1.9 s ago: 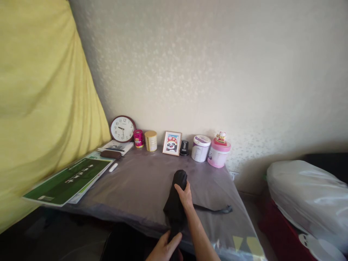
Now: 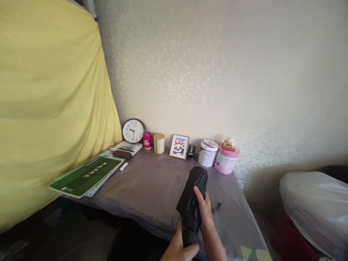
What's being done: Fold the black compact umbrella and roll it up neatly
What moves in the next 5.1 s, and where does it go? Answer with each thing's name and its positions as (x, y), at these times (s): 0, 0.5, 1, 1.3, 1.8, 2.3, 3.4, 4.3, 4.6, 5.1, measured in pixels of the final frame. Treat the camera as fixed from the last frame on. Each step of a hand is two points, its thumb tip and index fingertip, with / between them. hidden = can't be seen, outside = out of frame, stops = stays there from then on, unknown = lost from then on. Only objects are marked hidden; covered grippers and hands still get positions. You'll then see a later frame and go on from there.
black compact umbrella: (191, 202) (191, 202) (192, 206) (191, 205) (190, 207) (190, 209) (190, 210) (187, 204) (185, 204) (183, 203)
left hand: (198, 244)/(192, 220) (190, 248)/(181, 213) (195, 245)/(187, 214) (186, 247)/(182, 208) (188, 247)/(182, 211) (196, 246)/(190, 214) (187, 248)/(179, 209) (184, 226)/(177, 198) (177, 227)/(178, 200) (177, 226)/(178, 202)
right hand: (196, 188)/(196, 187) (193, 190)/(196, 185) (193, 190)/(193, 189) (191, 192)/(193, 190) (190, 192)/(194, 190) unknown

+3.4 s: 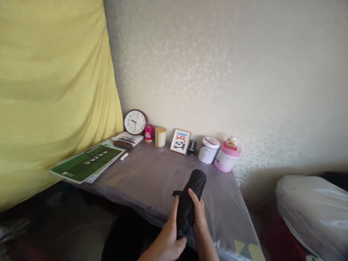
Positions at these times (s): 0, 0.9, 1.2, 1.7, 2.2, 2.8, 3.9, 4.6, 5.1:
black compact umbrella: (188, 204) (185, 198) (183, 197) (182, 196) (182, 197) (183, 197) (181, 198) stops
left hand: (184, 239)/(178, 202) (181, 218)/(176, 191) (174, 218)/(177, 193) (175, 217)/(176, 195) (175, 217)/(176, 193) (173, 218)/(181, 197) (169, 226)/(173, 200) (162, 231)/(174, 202) (162, 230)/(174, 202)
right hand: (191, 190)/(189, 189) (188, 192)/(190, 189) (187, 196)/(192, 190) (185, 197)/(182, 194) (190, 200)/(190, 198) (190, 202)/(189, 202) (187, 188)/(184, 186) (183, 195)/(176, 192) (188, 194)/(186, 195)

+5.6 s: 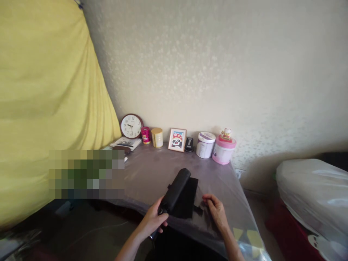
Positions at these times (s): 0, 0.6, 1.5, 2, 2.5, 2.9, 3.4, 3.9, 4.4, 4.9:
black compact umbrella: (176, 195) (174, 192) (183, 187) (188, 185) (187, 188) (196, 196) stops
left hand: (165, 214)/(165, 195) (155, 210)/(158, 188) (174, 206)/(171, 199) (175, 205)/(173, 205) (183, 212)/(180, 201) (175, 216)/(180, 199) (183, 219)/(181, 195) (180, 225)/(185, 199) (181, 224)/(184, 205) (181, 220)/(192, 199)

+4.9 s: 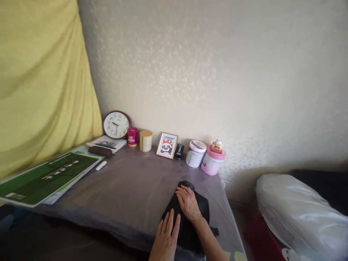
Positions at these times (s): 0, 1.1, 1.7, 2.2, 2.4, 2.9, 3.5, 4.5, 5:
left hand: (165, 244)/(179, 215) (165, 254)/(176, 215) (164, 253)/(175, 213) (167, 253)/(173, 218) (165, 249)/(170, 217) (171, 246)/(177, 214) (167, 249)/(174, 212) (167, 241)/(174, 211) (167, 246)/(173, 212)
right hand: (179, 194)/(174, 192) (209, 205)/(209, 204) (198, 202)/(195, 201) unknown

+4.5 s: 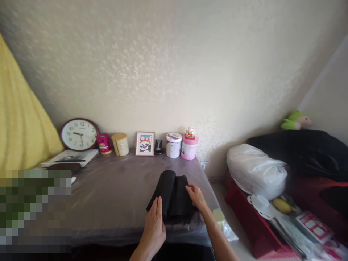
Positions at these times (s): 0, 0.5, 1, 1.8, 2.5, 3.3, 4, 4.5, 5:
right hand: (187, 187)/(186, 187) (172, 177)/(172, 177) (160, 180)/(161, 175) (156, 190)/(152, 192) (170, 171)/(169, 169) (184, 179)/(183, 186) (175, 170)/(173, 175) (163, 173)/(163, 172) (158, 179)/(156, 182)

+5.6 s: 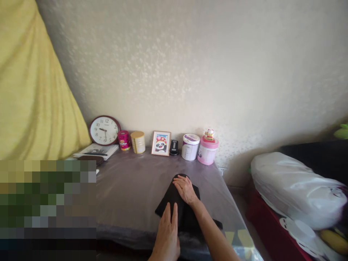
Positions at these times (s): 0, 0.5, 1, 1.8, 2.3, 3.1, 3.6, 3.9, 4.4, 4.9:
black compact umbrella: (179, 204) (179, 203) (180, 203) (185, 203) (183, 203) (188, 207) (187, 208) (185, 208) stops
left hand: (172, 241)/(175, 205) (170, 240)/(174, 205) (167, 233)/(173, 201) (167, 219)/(167, 211) (173, 227)/(172, 208) (173, 233)/(169, 204) (173, 235)/(169, 204) unknown
right hand: (176, 183)/(172, 184) (180, 188)/(175, 186) (194, 199)/(189, 196) (204, 204)/(200, 199) unknown

